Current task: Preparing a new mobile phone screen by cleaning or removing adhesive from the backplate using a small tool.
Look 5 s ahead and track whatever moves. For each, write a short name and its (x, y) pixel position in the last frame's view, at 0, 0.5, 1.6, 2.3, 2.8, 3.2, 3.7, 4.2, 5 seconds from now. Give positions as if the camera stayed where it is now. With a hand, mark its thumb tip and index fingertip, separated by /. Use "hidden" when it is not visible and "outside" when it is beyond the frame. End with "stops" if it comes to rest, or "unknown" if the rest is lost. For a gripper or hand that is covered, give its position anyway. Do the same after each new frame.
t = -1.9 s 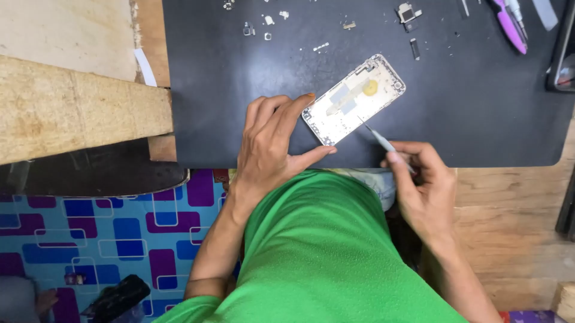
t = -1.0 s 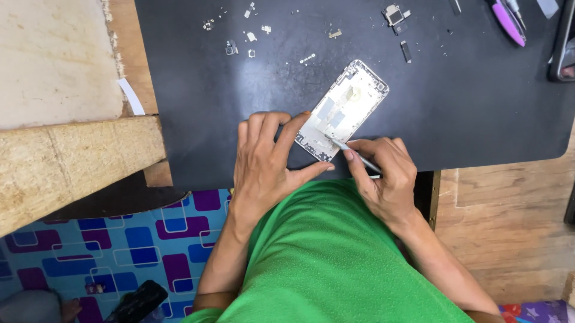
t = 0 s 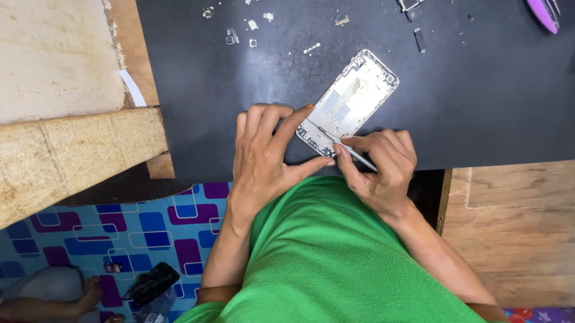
left hand: (334, 161)/(310, 109) (333, 159)/(309, 110) (333, 163)/(310, 111) (332, 162)/(311, 113) (332, 161)/(311, 109) (306, 131)/(307, 126) (256, 97)/(256, 95) (246, 76)/(246, 76) (245, 76)/(247, 74)
right hand: (337, 142)/(348, 146) (338, 142)/(345, 145) (341, 144)/(342, 137) (335, 146)/(340, 136) (340, 144)/(347, 143) (339, 148)/(344, 143) (338, 149)/(344, 144) (342, 143)/(345, 143) (343, 149)/(345, 148)

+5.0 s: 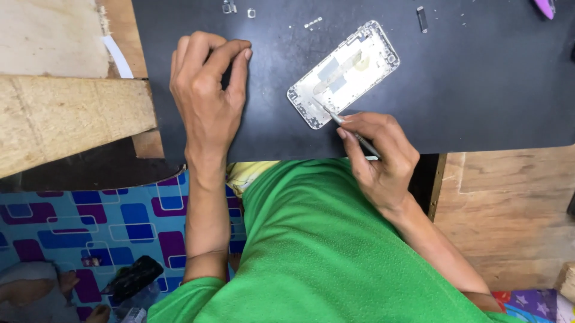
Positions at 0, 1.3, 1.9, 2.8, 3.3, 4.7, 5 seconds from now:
silver precision screwdriver: (349, 130) (345, 107) stops
left hand: (245, 47)/(247, 45) (294, 88)/(301, 76) (294, 87)/(303, 75) (292, 87)/(303, 78) (292, 88)/(303, 79) (298, 86)/(302, 74) (298, 82)/(302, 75)
right hand: (344, 128)/(347, 127) (339, 104)/(341, 104) (338, 105)/(342, 105) (336, 103)/(337, 103) (338, 99)/(339, 97) (340, 104)/(348, 104) (337, 103)/(344, 106)

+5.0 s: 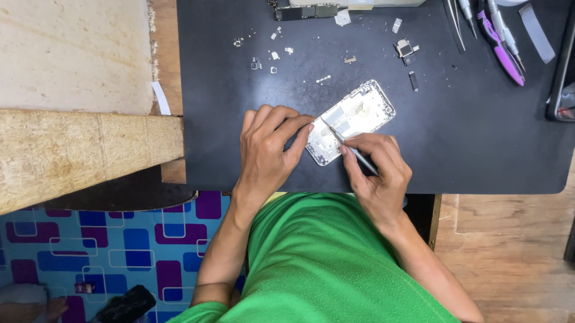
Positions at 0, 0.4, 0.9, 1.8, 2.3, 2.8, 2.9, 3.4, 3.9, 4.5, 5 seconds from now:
left hand: (310, 124)/(314, 120) (312, 125)/(314, 122) (311, 125)/(315, 122) (313, 126)/(315, 121) (312, 126)/(315, 121) (313, 125)/(315, 120) (312, 125)/(315, 120) (313, 125)/(315, 120) (314, 124)/(318, 121) (275, 99)/(278, 96) (270, 96)/(273, 91)

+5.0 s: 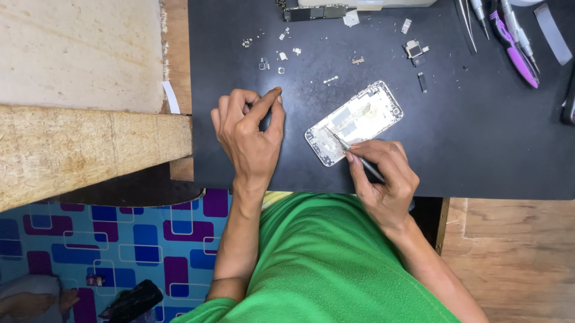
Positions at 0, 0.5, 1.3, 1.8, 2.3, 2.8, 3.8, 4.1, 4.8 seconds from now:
silver precision screwdriver: (358, 155) (359, 152) (359, 151) (359, 150) (361, 149) (364, 151) (367, 149) (373, 146) (371, 137)
left hand: (276, 97)/(279, 92) (260, 98)/(260, 81) (271, 107)/(273, 103) (269, 105)/(273, 98) (288, 109)/(292, 102) (323, 122)/(323, 127) (267, 94)/(271, 97) (297, 116)/(298, 109) (321, 119)/(332, 110)
right hand: (350, 150)/(353, 153) (352, 148)/(356, 151) (352, 145)/(357, 148) (352, 146)/(357, 149) (354, 143)/(358, 148) (357, 144)/(361, 148) (362, 144)/(366, 147) (368, 139)/(372, 141) (365, 134)/(368, 136)

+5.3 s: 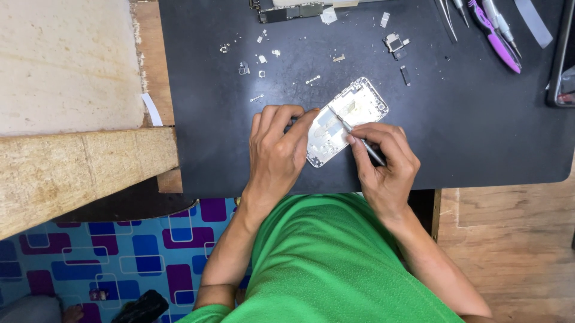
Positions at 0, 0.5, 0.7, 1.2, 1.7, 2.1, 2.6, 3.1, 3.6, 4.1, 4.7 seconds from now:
left hand: (304, 124)/(318, 112) (302, 124)/(319, 113) (303, 124)/(320, 112) (302, 124)/(319, 112) (302, 124)/(319, 112) (303, 123)/(318, 113) (313, 123)/(317, 118) (287, 117)/(289, 116) (272, 92)/(274, 93) (271, 94)/(276, 94) (304, 124)/(312, 117)
right hand: (350, 132)/(354, 133) (347, 133)/(359, 127) (353, 129)/(356, 128) (350, 132)/(356, 126) (345, 135)/(357, 128) (352, 133)/(358, 130) (346, 143)/(352, 141) stops

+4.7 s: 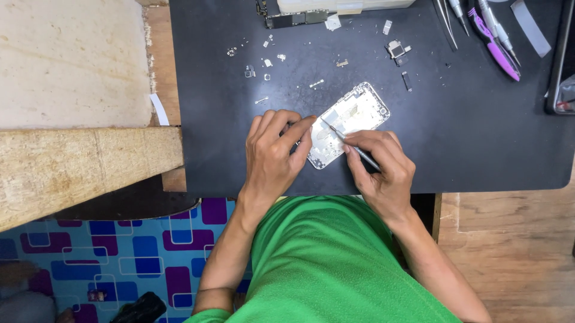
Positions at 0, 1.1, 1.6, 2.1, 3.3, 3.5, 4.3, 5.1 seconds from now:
left hand: (306, 127)/(314, 120) (305, 127)/(314, 123) (306, 125)/(315, 122) (306, 125)/(316, 122) (312, 126)/(315, 123) (300, 125)/(302, 122) (277, 98)/(281, 93) (276, 100)/(282, 95)

